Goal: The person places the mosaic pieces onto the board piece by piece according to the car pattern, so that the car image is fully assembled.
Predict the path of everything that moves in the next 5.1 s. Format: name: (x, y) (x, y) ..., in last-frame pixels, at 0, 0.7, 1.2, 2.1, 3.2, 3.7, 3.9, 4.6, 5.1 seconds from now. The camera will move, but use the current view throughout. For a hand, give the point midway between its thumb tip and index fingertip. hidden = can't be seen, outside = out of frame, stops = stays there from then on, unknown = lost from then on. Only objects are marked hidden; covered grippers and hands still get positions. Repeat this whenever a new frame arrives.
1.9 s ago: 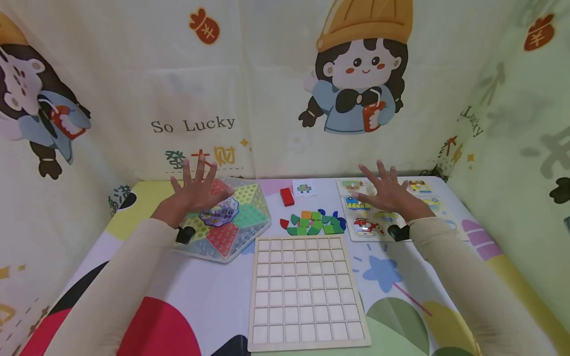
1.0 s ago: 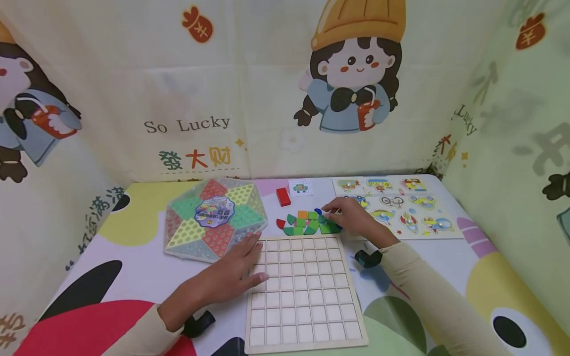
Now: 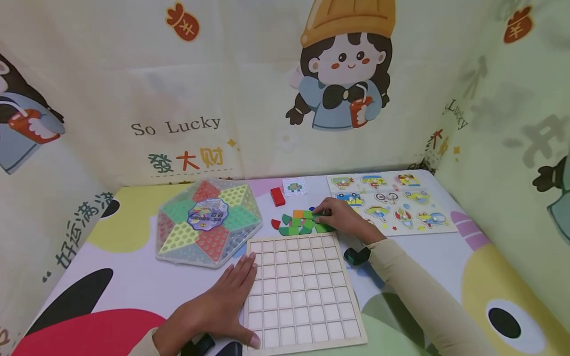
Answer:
dark green quarter-circle mosaic piece: (317, 218) (320, 207) (308, 212) (286, 243) (280, 271) stops
right hand: (313, 218) (320, 205) (308, 212) (286, 245) (280, 274) (280, 272) (281, 271) (280, 269) (293, 250)

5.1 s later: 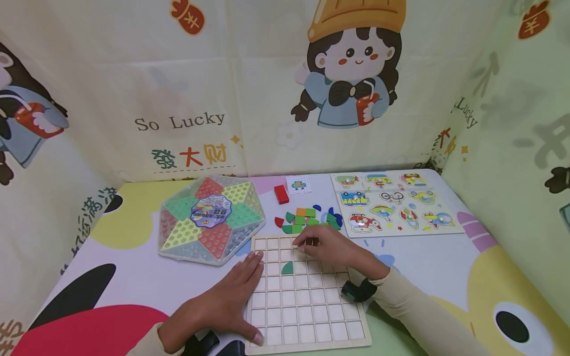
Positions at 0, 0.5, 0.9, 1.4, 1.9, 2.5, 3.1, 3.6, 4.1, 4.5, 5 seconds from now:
light green square mosaic piece: (324, 227) (324, 227) (323, 227) (324, 226) (324, 227) (322, 226) (313, 241) (303, 261) (300, 266) stops
right hand: (297, 249) (319, 224) (322, 226) (323, 227) (324, 229) (322, 226) (311, 240) (300, 260) (298, 266) stops

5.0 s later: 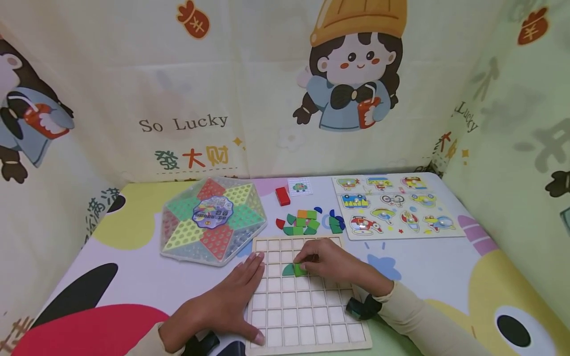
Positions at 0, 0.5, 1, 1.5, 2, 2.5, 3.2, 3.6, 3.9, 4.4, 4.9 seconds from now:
right hand: (297, 269) (297, 268) (298, 267) (310, 252) (331, 233) (335, 228) (335, 230) (334, 230) (330, 231) stops

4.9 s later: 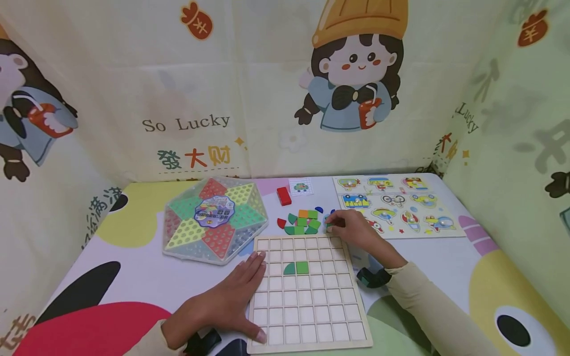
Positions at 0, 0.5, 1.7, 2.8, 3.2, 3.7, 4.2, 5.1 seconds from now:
dark green quarter-circle mosaic piece: (330, 227) (317, 255) (314, 267) stops
right hand: (328, 229) (316, 256) (309, 269) (312, 253) (320, 237) (330, 221) (329, 218) (329, 222)

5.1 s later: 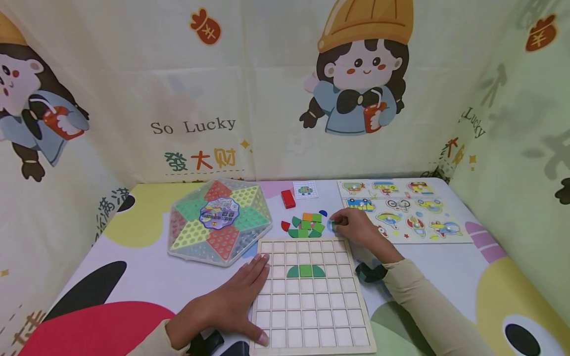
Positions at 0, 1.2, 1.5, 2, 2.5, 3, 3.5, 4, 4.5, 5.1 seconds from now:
dark green quarter-circle mosaic piece: (336, 223) (331, 223) (326, 224) (312, 235) (297, 247) (289, 258) (283, 271) (277, 284) stops
right hand: (333, 226) (329, 226) (325, 225) (311, 237) (296, 249) (287, 261) (282, 275) (275, 288) (276, 289) (283, 270)

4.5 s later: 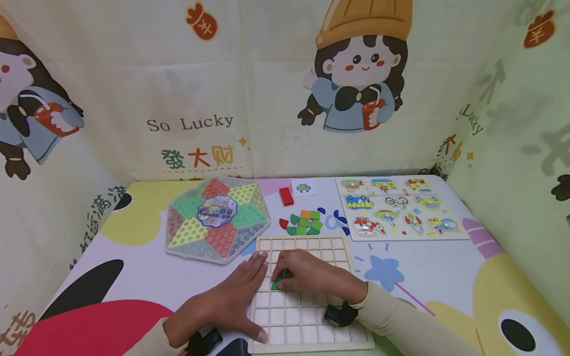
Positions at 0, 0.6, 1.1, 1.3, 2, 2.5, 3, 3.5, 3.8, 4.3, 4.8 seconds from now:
light green square mosaic piece: (316, 224) (316, 224) (316, 224) (316, 224) (316, 224) (315, 224) (315, 226) (317, 224) (315, 227) (305, 240) (293, 255)
right hand: (274, 287) (282, 268) (300, 241) (307, 233) (319, 223) (314, 223) (314, 229) (316, 228) (314, 232) (303, 243) (291, 256)

